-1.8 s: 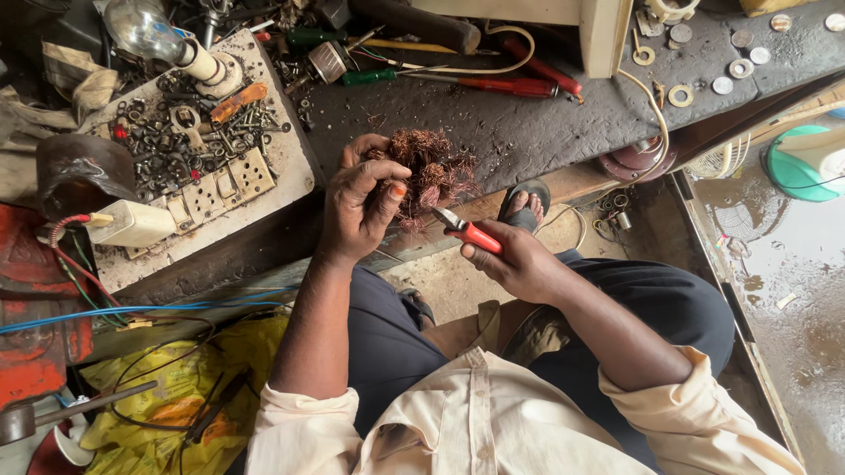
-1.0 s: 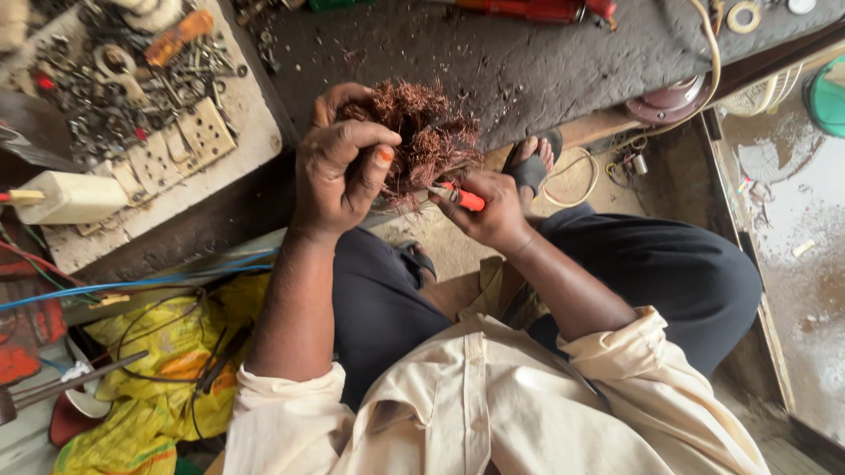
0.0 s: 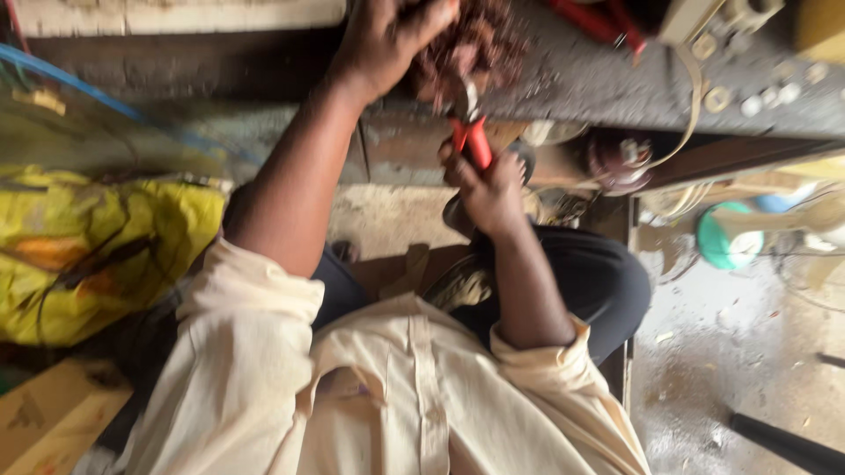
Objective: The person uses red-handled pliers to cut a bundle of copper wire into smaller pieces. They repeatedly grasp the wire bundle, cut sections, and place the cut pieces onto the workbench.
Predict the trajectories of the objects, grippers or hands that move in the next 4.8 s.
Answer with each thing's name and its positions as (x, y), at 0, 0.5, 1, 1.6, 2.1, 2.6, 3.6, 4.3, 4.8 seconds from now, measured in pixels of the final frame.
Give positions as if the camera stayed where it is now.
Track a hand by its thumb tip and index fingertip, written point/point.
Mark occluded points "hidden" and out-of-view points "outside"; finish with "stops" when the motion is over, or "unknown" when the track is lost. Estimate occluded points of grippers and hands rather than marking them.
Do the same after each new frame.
red-handled cutting pliers: (471, 129) (486, 149) (484, 155) (465, 148) (462, 143) (463, 140) (468, 139) (463, 141) (455, 144)
copper wire bundle: (487, 50) (489, 42) (493, 55) (486, 52) (477, 51) (475, 40) (478, 41) stops
right hand: (446, 151)/(450, 154) (451, 159)/(450, 158) (452, 158)/(449, 165) (443, 165)/(443, 152) (441, 166)/(442, 158) (443, 171)/(443, 149) (447, 165)/(447, 149) (439, 161)/(443, 140) (425, 154)/(458, 133)

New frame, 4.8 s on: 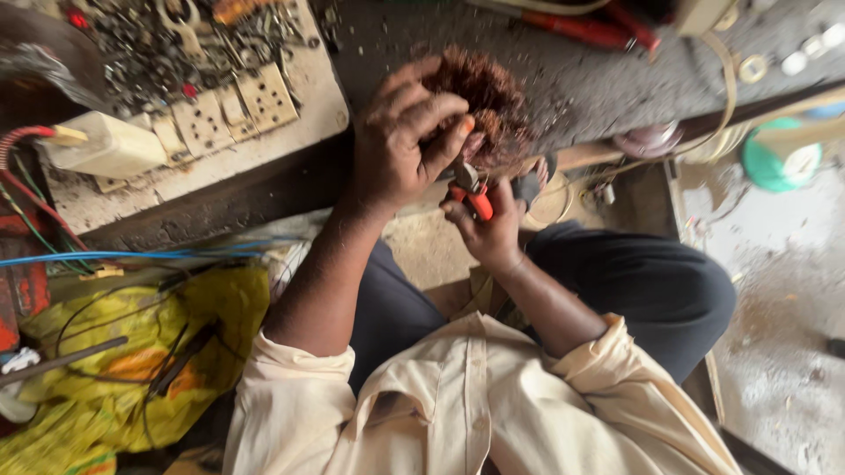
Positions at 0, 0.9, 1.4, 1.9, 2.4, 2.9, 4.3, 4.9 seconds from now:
red-handled cutting pliers: (471, 193) (510, 143) (509, 134) (502, 151) (490, 186) (531, 191) (526, 186) (521, 189)
copper wire bundle: (478, 108) (476, 74) (481, 70) (470, 74) (470, 75) (482, 86) (488, 96) (493, 94)
left hand: (471, 125)/(460, 106) (471, 66)/(453, 38) (468, 50)/(453, 55) (465, 53)/(454, 56) (461, 55)/(453, 61) (485, 93)/(472, 78) (486, 104)/(479, 97) (488, 105)/(477, 99)
right hand: (445, 209)/(471, 182) (504, 180)/(503, 187) (501, 176)/(502, 191) (493, 187)/(487, 171) (500, 224)/(493, 189) (527, 232)/(521, 203) (518, 227)/(520, 214) (518, 226)/(521, 194)

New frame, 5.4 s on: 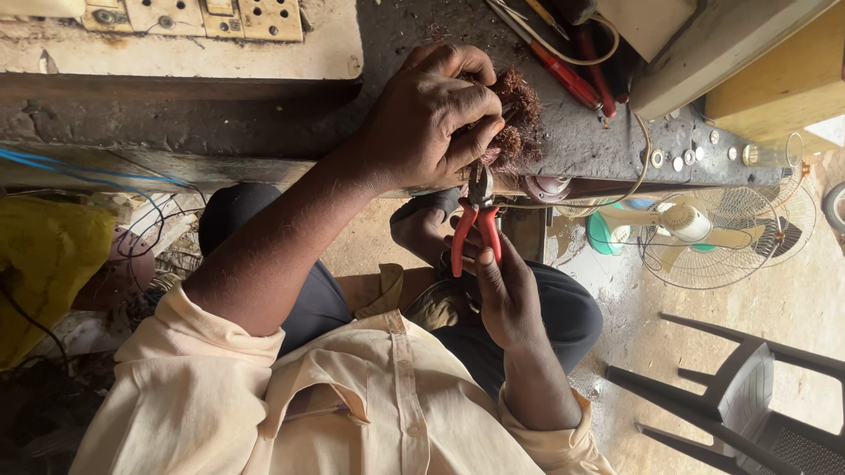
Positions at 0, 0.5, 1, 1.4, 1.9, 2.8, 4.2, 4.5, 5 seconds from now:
red-handled cutting pliers: (478, 218) (479, 219) (474, 212) (464, 209) (457, 201) (456, 197) (446, 197) (451, 201) (466, 196)
left hand: (501, 128)/(489, 119) (502, 129)/(491, 120) (501, 128)/(490, 119) (499, 125)/(486, 118) (492, 118)/(481, 115) (488, 117)/(477, 114) (485, 104)/(474, 105) (484, 102)/(474, 105) (477, 91)/(466, 96)
right hand: (486, 251)/(478, 217) (478, 242)/(462, 226) (440, 233)/(445, 224) (429, 212)/(442, 202) (437, 208)/(440, 185) (423, 203)/(427, 193) (430, 209)/(459, 181) (427, 226)/(462, 189) (453, 213)/(497, 185)

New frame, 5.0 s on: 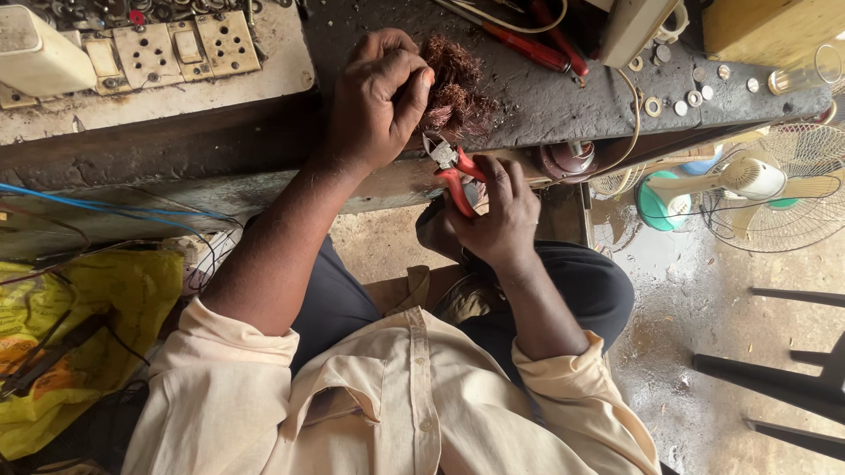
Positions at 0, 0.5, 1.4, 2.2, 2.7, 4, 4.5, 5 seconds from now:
red-handled cutting pliers: (456, 172) (495, 213) (472, 56) (480, 65) stops
copper wire bundle: (453, 90) (447, 100) (435, 82) (455, 80) (453, 77) (455, 85) (451, 86) (443, 91)
right hand: (450, 191)/(481, 153) (457, 223)/(481, 191) (483, 119)/(497, 84) (441, 157)/(430, 134) (437, 161)/(424, 138) (436, 152)/(452, 124) (440, 151)/(456, 120) (450, 139)/(465, 114)

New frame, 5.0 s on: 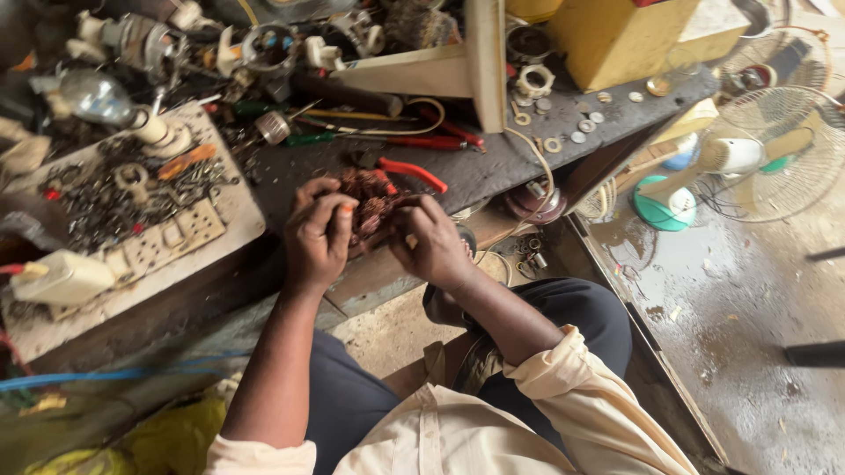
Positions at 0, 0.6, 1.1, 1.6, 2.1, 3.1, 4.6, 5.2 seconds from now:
right hand: (394, 238)/(394, 217) (380, 272)/(384, 245) (363, 280)/(364, 249) (380, 253)/(382, 241) (375, 247)/(381, 236) (381, 242)/(384, 233) (410, 244)/(417, 228) (414, 215)/(419, 196)

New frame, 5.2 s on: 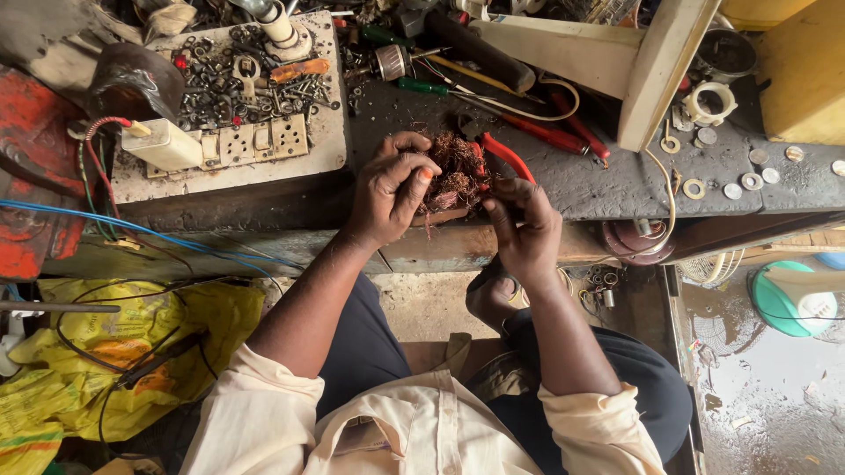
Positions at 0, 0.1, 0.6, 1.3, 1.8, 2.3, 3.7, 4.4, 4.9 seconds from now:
left hand: (432, 170)/(436, 170) (432, 170)/(436, 170) (430, 170)/(432, 170) (432, 173)/(437, 168) (457, 148)/(458, 135) (462, 153)/(459, 148) (454, 150)/(448, 144) stops
right hand: (489, 205)/(502, 188) (501, 194)/(507, 181) (481, 163)/(479, 157) (480, 156)/(488, 162) (483, 159)/(487, 156) (480, 159)/(495, 166) (474, 163)/(483, 162) (478, 162)/(493, 174) (482, 161)/(489, 171)

